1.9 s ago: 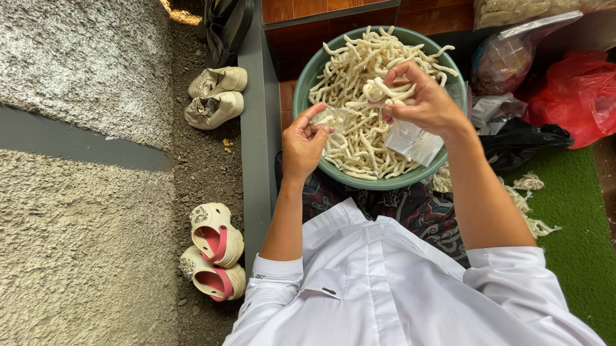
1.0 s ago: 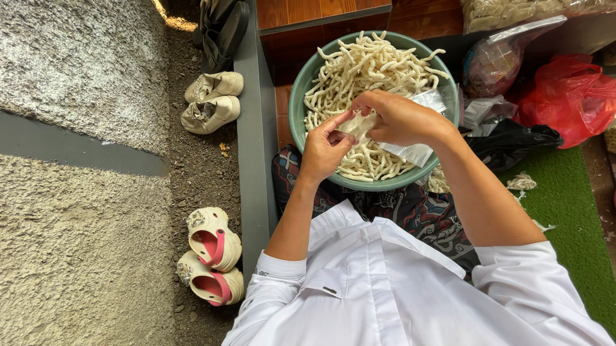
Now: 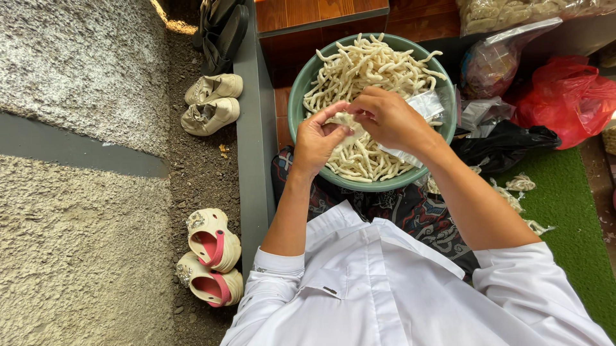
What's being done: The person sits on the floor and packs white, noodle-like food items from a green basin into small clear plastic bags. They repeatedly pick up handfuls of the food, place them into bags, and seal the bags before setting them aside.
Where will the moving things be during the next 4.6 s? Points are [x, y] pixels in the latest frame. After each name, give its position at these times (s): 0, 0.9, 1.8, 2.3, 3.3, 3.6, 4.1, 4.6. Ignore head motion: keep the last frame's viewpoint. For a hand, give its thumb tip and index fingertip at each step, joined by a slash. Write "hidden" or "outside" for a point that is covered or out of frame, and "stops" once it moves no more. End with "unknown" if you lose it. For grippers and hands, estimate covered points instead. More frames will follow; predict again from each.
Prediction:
small clear plastic bag: [346, 128] [357, 143] [365, 109] [366, 108] [372, 126] [373, 147] [369, 145] [361, 135]
handful of white noodle-like sticks: [346, 125] [356, 141] [355, 125] [355, 114] [368, 135] [373, 148] [368, 157] [361, 149]
left hand: [348, 127]/[347, 102] [367, 155]/[350, 109] [363, 151]/[361, 128] [349, 134]/[353, 121] [374, 160]/[359, 110] [369, 160]/[388, 132] [351, 147]/[381, 128] [352, 152]/[369, 131]
right hand: [358, 120]/[352, 113] [360, 116]/[362, 114] [378, 94]/[378, 88] [387, 75]/[387, 72] [379, 112]/[376, 103] [372, 117]/[370, 109] [380, 124]/[374, 112] [382, 107]/[379, 100]

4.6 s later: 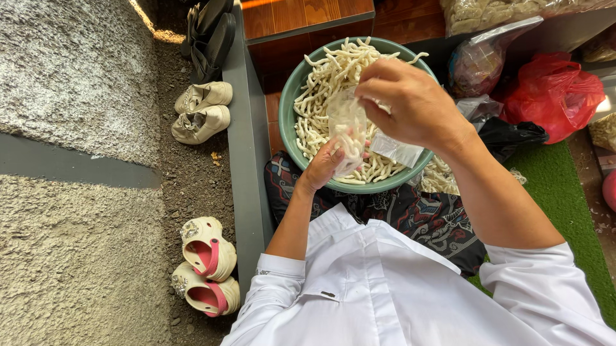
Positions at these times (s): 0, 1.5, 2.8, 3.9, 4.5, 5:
small clear plastic bag: [346, 133] [330, 131] [343, 147] [324, 146] [369, 183] [368, 173]
handful of white noodle-like sticks: [348, 147] [334, 150] [345, 157] [336, 154] [372, 190] [367, 178]
left hand: [340, 150]/[355, 128] [307, 134]/[345, 124] [331, 138]/[357, 132] [301, 122]/[315, 130] [365, 148]/[371, 155] [357, 143]/[370, 145]
right hand: [365, 104]/[361, 96] [347, 86]/[339, 74] [336, 110]/[334, 98] [352, 162]/[343, 143] [369, 100]/[353, 129] [370, 109]/[347, 126]

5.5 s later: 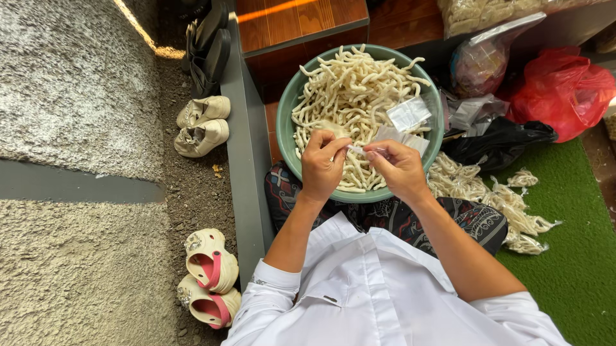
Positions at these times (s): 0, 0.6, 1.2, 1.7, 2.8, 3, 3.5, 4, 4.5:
small clear plastic bag: [345, 144] [388, 220] [362, 198] [365, 181] [379, 199] [367, 184] [365, 185] [388, 189] [506, 193]
handful of white noodle-like sticks: [375, 203] [388, 223] [361, 197] hidden hidden hidden hidden hidden [504, 192]
left hand: [347, 147]/[348, 139] [377, 213]/[380, 209] [356, 164]/[359, 162] [362, 167]/[360, 163] [368, 171]/[367, 174] [368, 173]/[365, 172] [356, 168]/[357, 173] [383, 175]/[387, 179] [393, 145]/[390, 125]
right hand: [371, 155]/[366, 150] [380, 196]/[370, 191] [371, 169]/[367, 165] [371, 172]/[371, 163] [377, 174]/[377, 171] [370, 173]/[371, 168] [365, 187]/[362, 171] [389, 172]/[393, 171] [538, 198]/[537, 200]

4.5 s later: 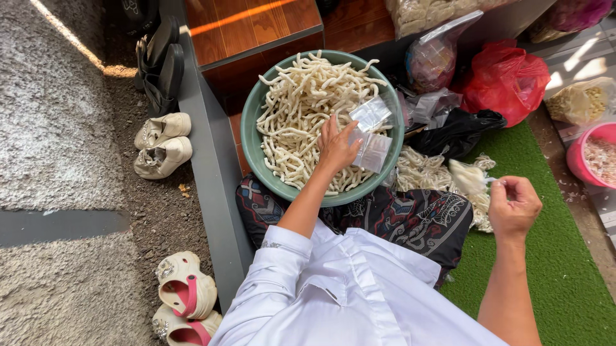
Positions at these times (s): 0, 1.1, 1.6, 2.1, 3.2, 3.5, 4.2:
small clear plastic bag: hidden [335, 180] [350, 187] [348, 179] [338, 188] [328, 186] [332, 193]
left hand: [360, 143]/[355, 123] [323, 179]/[322, 173] [354, 181]/[351, 168] [331, 165]/[340, 165] [338, 176]/[339, 169] [312, 163]/[312, 162] [329, 174]/[329, 179]
right hand: [499, 181]/[498, 183] [349, 185]/[347, 162] [356, 174]/[350, 165] [353, 166]/[353, 169] [341, 176]/[345, 174] [341, 182]/[343, 177] [333, 178]/[335, 183]

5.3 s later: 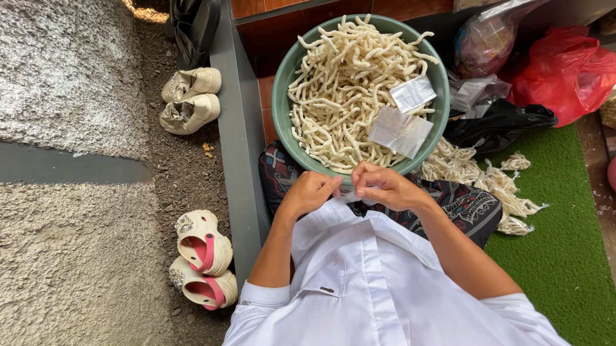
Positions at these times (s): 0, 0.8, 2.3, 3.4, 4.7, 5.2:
small clear plastic bag: [348, 193] [293, 155] [316, 128] [350, 147] [354, 139] [360, 142]
handful of white noodle-like sticks: hidden hidden [370, 108] [361, 139] [374, 125] [383, 115]
left hand: [341, 180]/[335, 195] [276, 167]/[282, 161] [296, 142]/[305, 136] [351, 154]/[356, 132] [350, 144]/[353, 120] [360, 149]/[362, 127]
right hand: [362, 191]/[361, 194] [340, 163]/[337, 130] [360, 106]/[362, 93] [366, 156]/[350, 146] [362, 115]/[365, 105] [385, 89]/[384, 83]

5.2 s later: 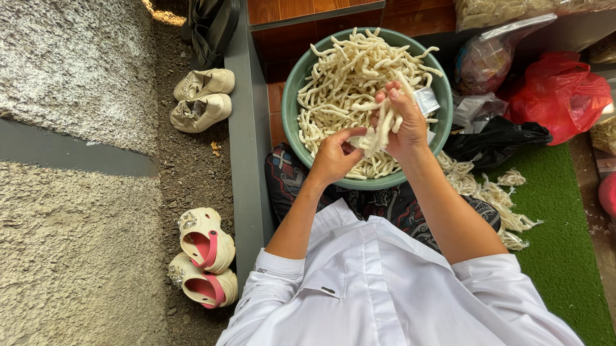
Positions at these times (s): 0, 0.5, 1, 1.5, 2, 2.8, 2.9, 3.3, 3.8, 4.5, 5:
small clear plastic bag: [364, 143] [367, 142] [365, 137] [363, 135] [354, 135] [354, 131] [348, 128] [319, 114] [321, 116] stops
handful of white noodle-like sticks: [387, 117] [389, 112] [386, 104] [385, 106] [363, 116] [356, 131] [350, 129] [321, 118] stops
few white noodle-like sticks: hidden hidden hidden hidden hidden hidden hidden hidden hidden [343, 162] [360, 124]
left hand: [363, 150]/[366, 130] [369, 151]/[369, 128] [370, 149]/[367, 121] [372, 145]/[365, 118] [366, 142]/[361, 118] [356, 140]/[350, 117] [350, 137]/[344, 113] [321, 121]/[312, 97] [319, 122]/[310, 100] [321, 125]/[312, 104] [318, 127]/[310, 107]
right hand: [390, 92]/[389, 86] [394, 89]/[396, 80] [370, 99]/[379, 88] [368, 104]/[382, 94] [356, 129]/[363, 105] [373, 129]/[361, 115] [379, 116]/[369, 108] [339, 170]/[335, 147] [341, 173]/[342, 158] [341, 170]/[334, 160] [370, 123]/[359, 117]

